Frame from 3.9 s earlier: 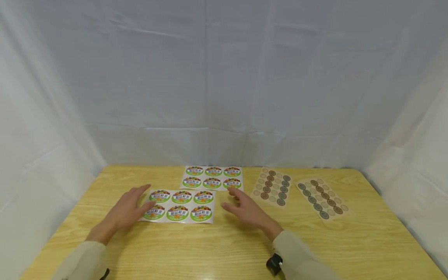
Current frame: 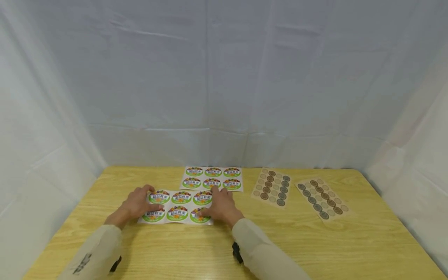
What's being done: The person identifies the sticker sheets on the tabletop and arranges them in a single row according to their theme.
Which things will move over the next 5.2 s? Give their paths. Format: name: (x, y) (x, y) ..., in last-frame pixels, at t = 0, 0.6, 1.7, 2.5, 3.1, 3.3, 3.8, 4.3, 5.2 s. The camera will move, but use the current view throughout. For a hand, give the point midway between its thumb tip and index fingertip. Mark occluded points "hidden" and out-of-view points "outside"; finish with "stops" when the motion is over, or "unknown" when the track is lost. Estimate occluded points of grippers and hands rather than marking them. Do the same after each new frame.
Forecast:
white sheet of green oval fruit stickers: (179, 206) (179, 206) (178, 203) (160, 214) (141, 232) (135, 235) (121, 245) stops
left hand: (156, 197) (156, 197) (152, 190) (132, 199) (114, 213) (107, 217) (92, 229) (95, 231) (94, 238)
right hand: (201, 200) (199, 197) (199, 190) (182, 202) (164, 219) (157, 223) (147, 232) (149, 234) (152, 237)

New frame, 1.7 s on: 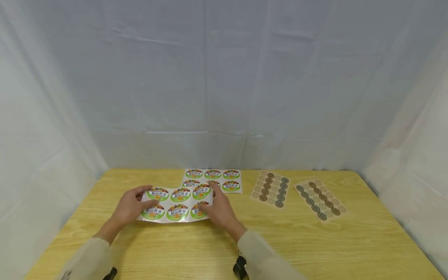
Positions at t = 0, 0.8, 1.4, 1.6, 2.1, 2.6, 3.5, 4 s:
white sheet of green oval fruit stickers: (178, 205) (160, 215) (142, 233) (136, 236) (122, 246) stops
left hand: (153, 191) (133, 201) (116, 215) (108, 218) (94, 230) (97, 232) (96, 239) (97, 229)
right hand: (199, 191) (182, 204) (165, 220) (158, 224) (148, 233) (150, 235) (153, 237) (163, 225)

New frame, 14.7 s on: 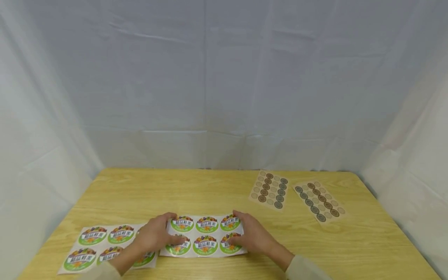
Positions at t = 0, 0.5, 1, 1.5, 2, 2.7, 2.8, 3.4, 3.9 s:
left hand: (177, 225) (176, 230) (174, 236) (174, 237) (175, 237) (175, 227) (177, 223) (200, 203) (217, 194)
right hand: (224, 222) (225, 228) (224, 231) (223, 233) (221, 233) (232, 225) (236, 220) (264, 198) (278, 190)

